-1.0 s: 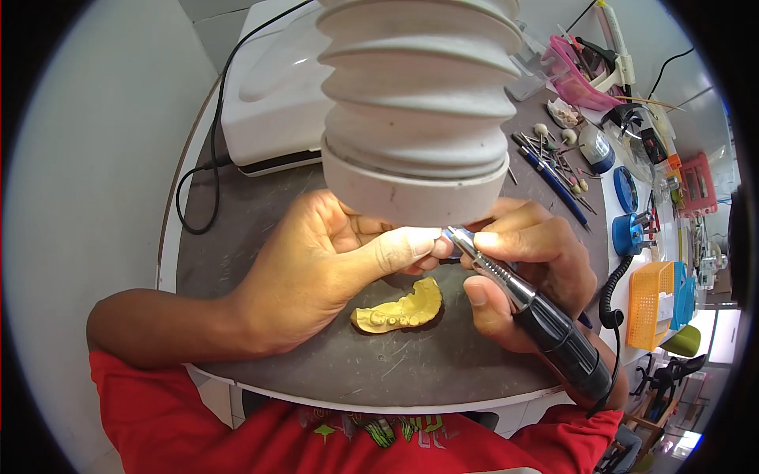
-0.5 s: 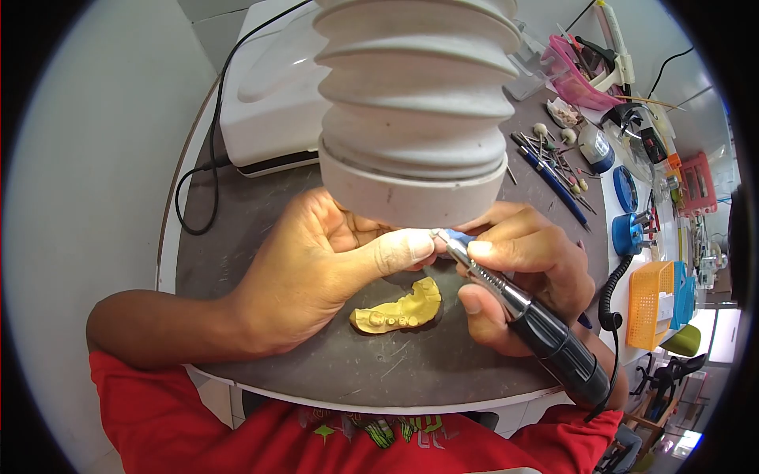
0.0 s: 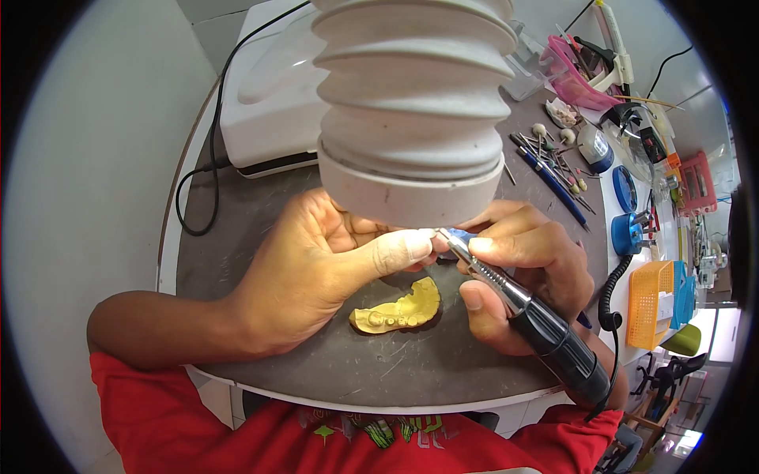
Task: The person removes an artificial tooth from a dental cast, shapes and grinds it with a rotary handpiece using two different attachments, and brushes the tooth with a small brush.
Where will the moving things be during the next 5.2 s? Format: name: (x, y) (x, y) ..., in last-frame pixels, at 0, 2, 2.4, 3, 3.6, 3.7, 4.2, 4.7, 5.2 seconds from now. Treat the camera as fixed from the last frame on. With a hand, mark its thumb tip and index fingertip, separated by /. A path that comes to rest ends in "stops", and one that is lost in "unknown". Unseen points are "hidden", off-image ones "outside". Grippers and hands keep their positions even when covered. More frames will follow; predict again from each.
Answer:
right hand: (462, 286)/(483, 245) (460, 283)/(476, 244) (458, 284)/(477, 243) (460, 286)/(479, 243) (458, 288)/(481, 246) (459, 290)/(482, 246) (458, 286)/(483, 244) (456, 286)/(481, 243) (475, 286)/(498, 243)

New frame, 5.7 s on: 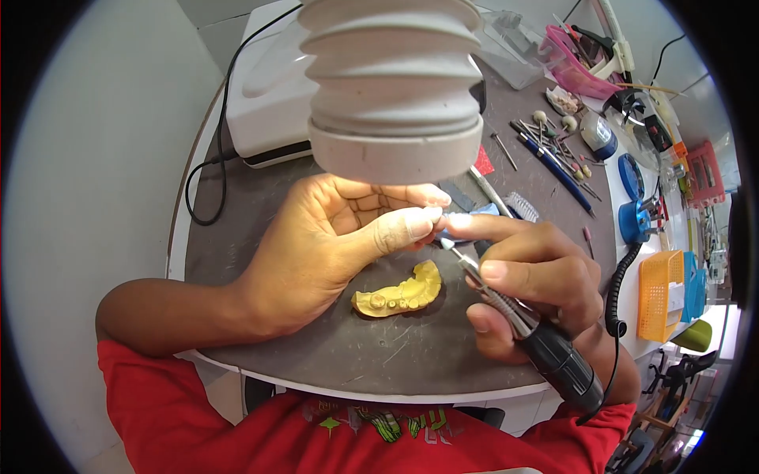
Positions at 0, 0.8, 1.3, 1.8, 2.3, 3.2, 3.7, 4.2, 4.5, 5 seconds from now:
black and silver rotary handpiece: (538, 338) (527, 342) (533, 327) (540, 309) (527, 314) stops
left hand: (420, 223)/(438, 200) (414, 222)/(437, 197) (411, 219)/(428, 194) (417, 227)/(442, 209) (421, 238)/(438, 215) unknown
right hand: (469, 310)/(497, 258) (460, 303)/(478, 264) (462, 303)/(484, 248) (469, 291)/(500, 230) (459, 290)/(482, 236) (460, 284)/(483, 232) (458, 287)/(479, 242) (459, 284)/(479, 240) stops

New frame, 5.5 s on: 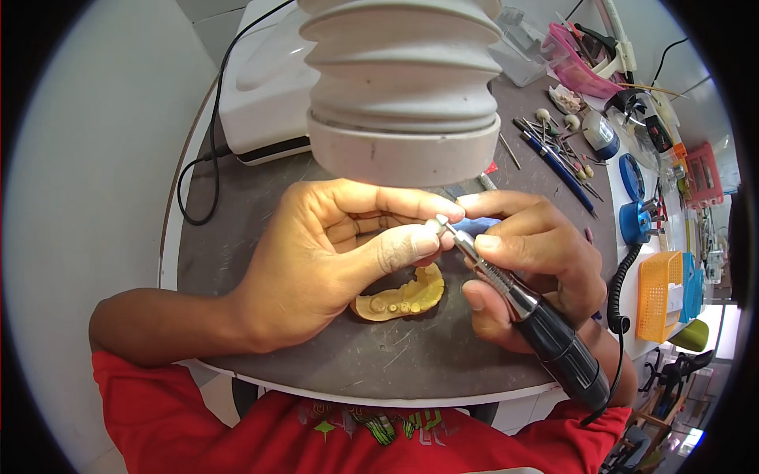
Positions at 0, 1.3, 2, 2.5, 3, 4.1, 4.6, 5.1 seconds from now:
left hand: (427, 239)/(446, 216) (428, 246)/(422, 215) (426, 244)/(423, 215) (428, 247)/(424, 217) (428, 249)/(426, 217) (428, 254)/(416, 217) stops

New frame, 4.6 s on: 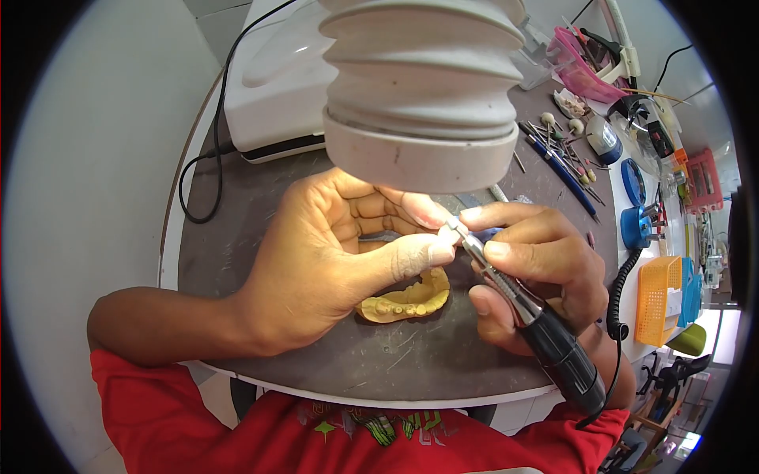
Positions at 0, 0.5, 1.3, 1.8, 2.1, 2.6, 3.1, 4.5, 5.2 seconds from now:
black and silver rotary handpiece: (540, 325) (541, 325) (541, 326) (544, 327) (540, 325) (545, 343) (542, 320) stops
small white artificial tooth: (448, 236) (448, 236) (450, 236) (448, 233) (447, 234) (441, 218) (440, 216) (441, 224) (441, 225)
left hand: (437, 254)/(427, 222) (438, 255)/(427, 224) (441, 255)/(430, 223) (444, 254)/(433, 222) (442, 253)/(435, 223) (429, 236)/(441, 198) (428, 225)/(439, 193) (436, 242)/(435, 208) (435, 247)/(431, 212)
right hand: (468, 297)/(496, 247) (468, 297)/(497, 249) (469, 298)/(498, 247) (470, 298)/(500, 251) (469, 295)/(498, 248) (477, 308)/(508, 261) (479, 286)/(504, 237) (475, 294)/(499, 243) (476, 294)/(499, 246)

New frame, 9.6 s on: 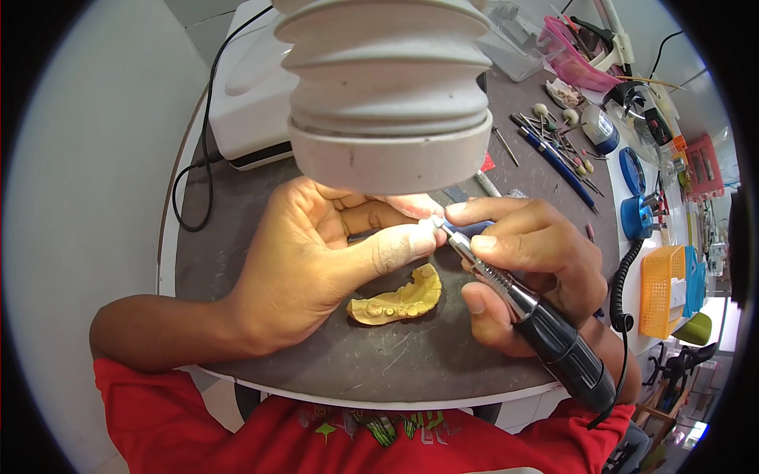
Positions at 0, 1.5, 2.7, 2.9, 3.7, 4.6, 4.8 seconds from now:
right hand: (462, 291)/(487, 240) (465, 280)/(487, 233) (462, 288)/(485, 238) (464, 282)/(487, 233) (467, 278)/(489, 232) (468, 283)/(502, 233) unknown

